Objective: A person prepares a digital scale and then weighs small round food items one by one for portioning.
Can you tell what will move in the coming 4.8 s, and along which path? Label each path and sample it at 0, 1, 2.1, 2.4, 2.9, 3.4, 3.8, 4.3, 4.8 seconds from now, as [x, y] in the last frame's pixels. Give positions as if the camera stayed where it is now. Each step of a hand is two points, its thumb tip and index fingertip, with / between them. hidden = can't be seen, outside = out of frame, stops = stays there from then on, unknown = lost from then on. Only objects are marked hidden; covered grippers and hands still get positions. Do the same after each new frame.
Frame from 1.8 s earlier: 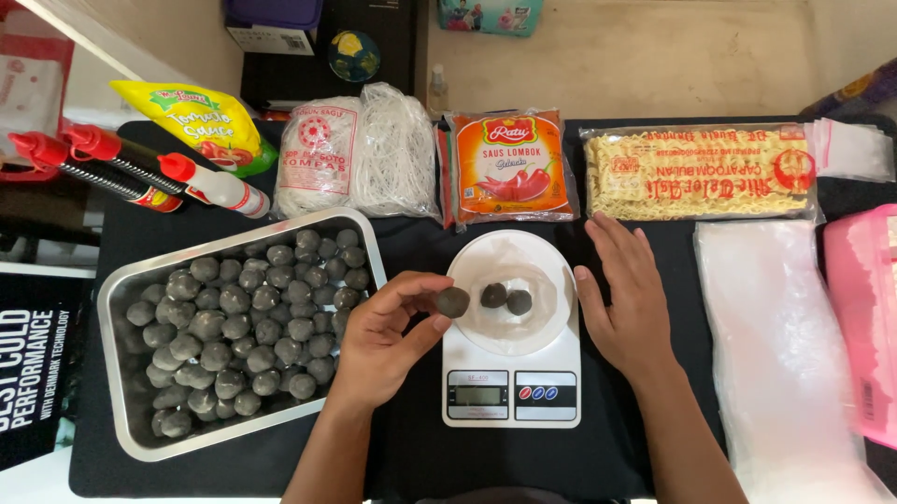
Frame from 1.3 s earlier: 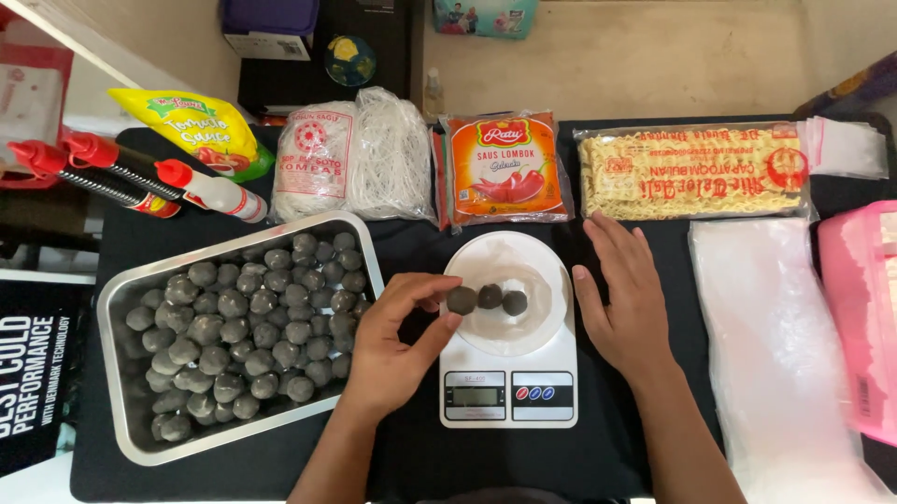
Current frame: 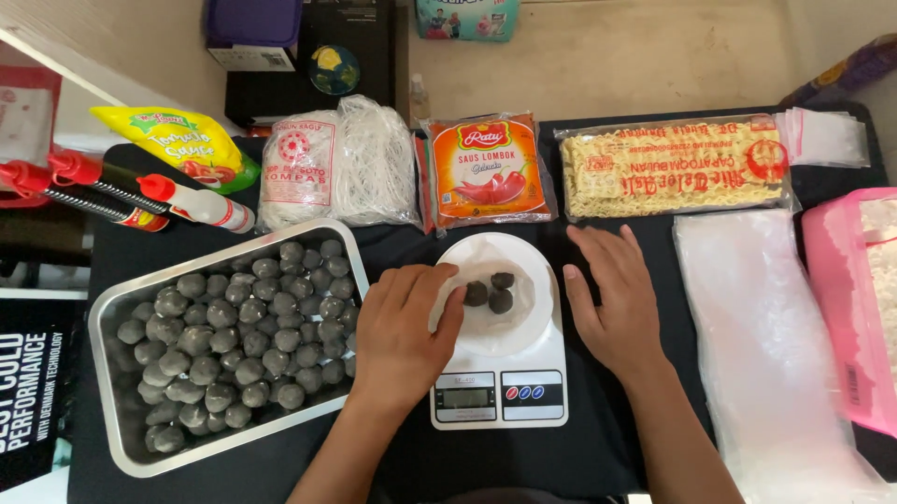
clear plastic bag: [498, 298] [494, 331] [497, 302] stops
dark round meatball: [475, 294] [478, 330] [487, 302] stops
dark round meatball: hidden hidden hidden hidden hidden [336, 329] [370, 294] [430, 267] [448, 276]
left hand: [458, 290]/[457, 268] [471, 302]/[479, 285] [493, 351]/[504, 341] [474, 338]/[491, 333] [337, 324]/[330, 301] [347, 340]/[335, 316] [383, 302]/[366, 283] [434, 284]/[421, 254] [451, 295]/[447, 263]
right hand: [570, 265]/[569, 232] [534, 309]/[521, 300] [542, 292]/[537, 281] [545, 298]/[538, 287] [543, 302]/[539, 286] [572, 262]/[570, 235] [557, 275]/[543, 259] [564, 258]/[561, 233] [561, 263]/[567, 221]

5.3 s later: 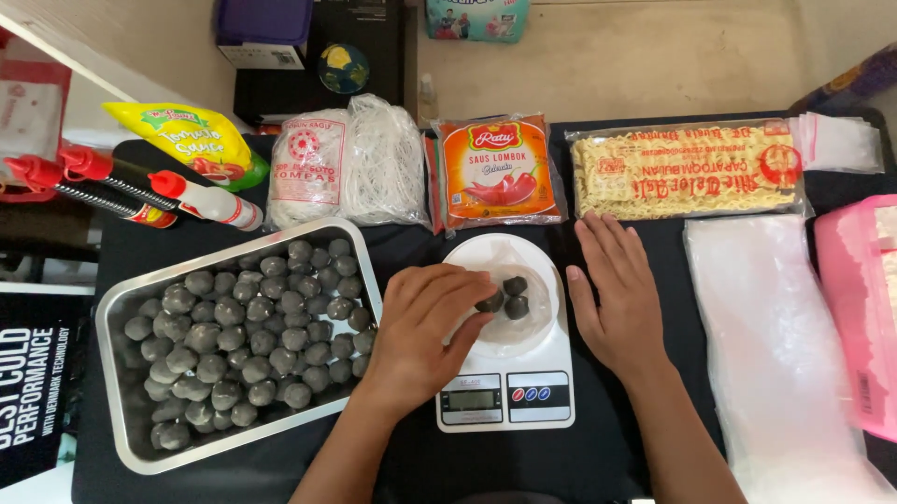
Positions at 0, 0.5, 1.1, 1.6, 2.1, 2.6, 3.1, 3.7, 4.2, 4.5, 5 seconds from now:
dark round meatball: [479, 300] [500, 323] [496, 315] [498, 323] stops
left hand: [492, 312]/[496, 287] [501, 333]/[513, 311] [500, 336]/[499, 341] [409, 284]/[414, 247] [375, 269]/[372, 234] [385, 269]/[376, 231] [314, 266]/[316, 232] [326, 322]/[337, 292] [330, 318]/[332, 293] [329, 318]/[329, 295] [398, 309]/[392, 278]

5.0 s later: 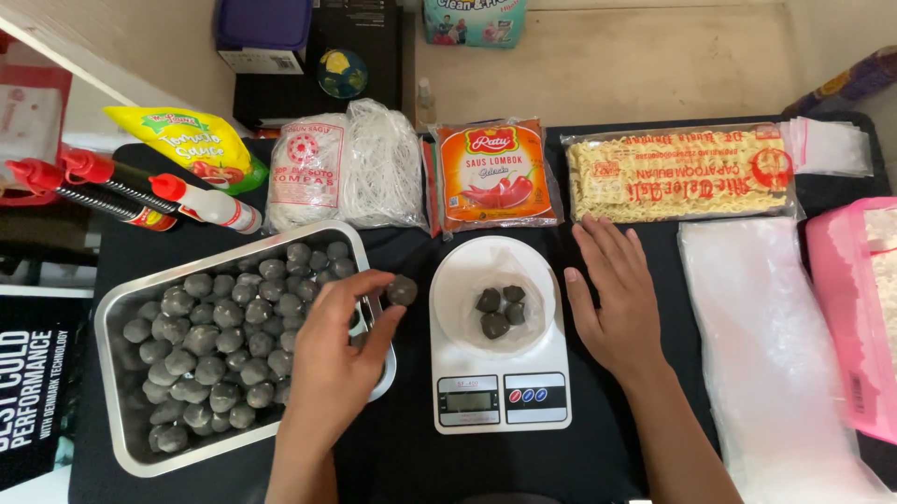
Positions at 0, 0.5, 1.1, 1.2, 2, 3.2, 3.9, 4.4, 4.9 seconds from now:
dark round meatball: [401, 291] [477, 305] [477, 303] [477, 302] [472, 303] [507, 300] stops
left hand: [395, 310]/[388, 279] [474, 322]/[470, 290] [473, 322]/[466, 291] [472, 322]/[465, 294] [467, 320]/[462, 293] [359, 288]/[360, 263] [310, 272]/[314, 248] [314, 272]/[316, 249] [322, 272]/[326, 249]

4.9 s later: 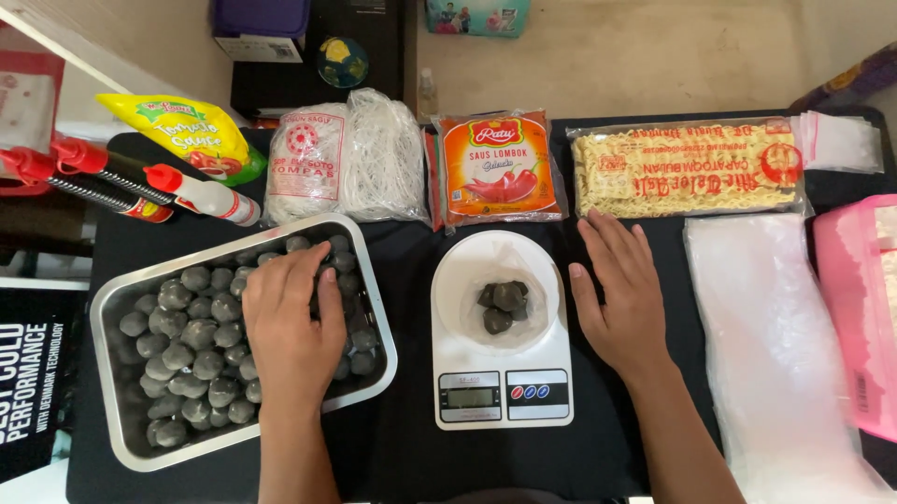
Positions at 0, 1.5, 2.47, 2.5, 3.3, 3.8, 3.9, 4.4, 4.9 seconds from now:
dark round meatball: hidden hidden hidden hidden [447, 303] [493, 310] [493, 310] [488, 308] [482, 307]
left hand: [322, 267]/[327, 244] [277, 279]/[286, 263] [294, 287]/[285, 279] [294, 286]/[286, 280] [452, 322]/[451, 284] [495, 329]/[492, 293] [493, 328]/[490, 296] [487, 325]/[483, 291] [483, 324]/[479, 299]

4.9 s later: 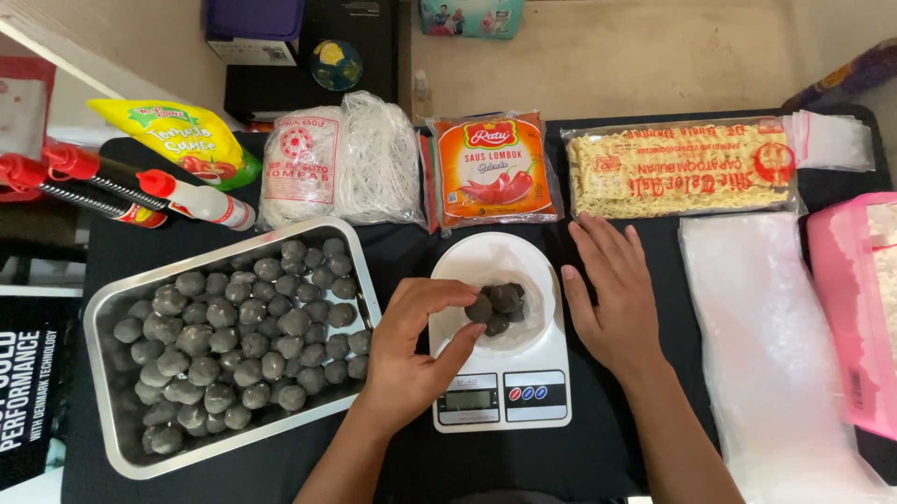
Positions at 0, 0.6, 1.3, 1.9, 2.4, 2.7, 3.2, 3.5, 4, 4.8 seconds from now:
dark round meatball: hidden hidden hidden hidden hidden hidden hidden hidden [401, 303] [447, 289]
left hand: [479, 325]/[474, 300] [478, 325]/[482, 305] [433, 297]/[443, 288] [435, 299]/[443, 285] [338, 285]/[331, 244] [313, 312]/[292, 287] [306, 333]/[286, 308] [310, 319]/[291, 300] [409, 319]/[402, 282] [458, 300]/[450, 269]

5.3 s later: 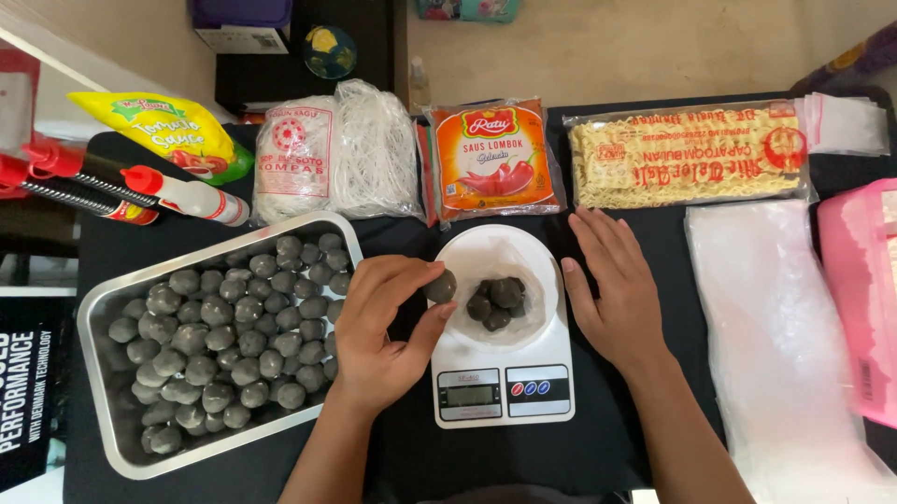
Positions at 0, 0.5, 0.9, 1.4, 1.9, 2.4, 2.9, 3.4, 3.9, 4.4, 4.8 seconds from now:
dark round meatball: [440, 286] [440, 285] [448, 284] [516, 326] [518, 321] stops
left hand: [450, 295]/[440, 263] [450, 296]/[437, 265] [455, 299]/[440, 269] [517, 339]/[513, 310] [508, 329]/[507, 312] [369, 278]/[353, 238] [381, 267]/[356, 219] [370, 264]/[343, 218] [305, 290]/[278, 255] [304, 271]/[287, 254] [315, 270]/[296, 246]

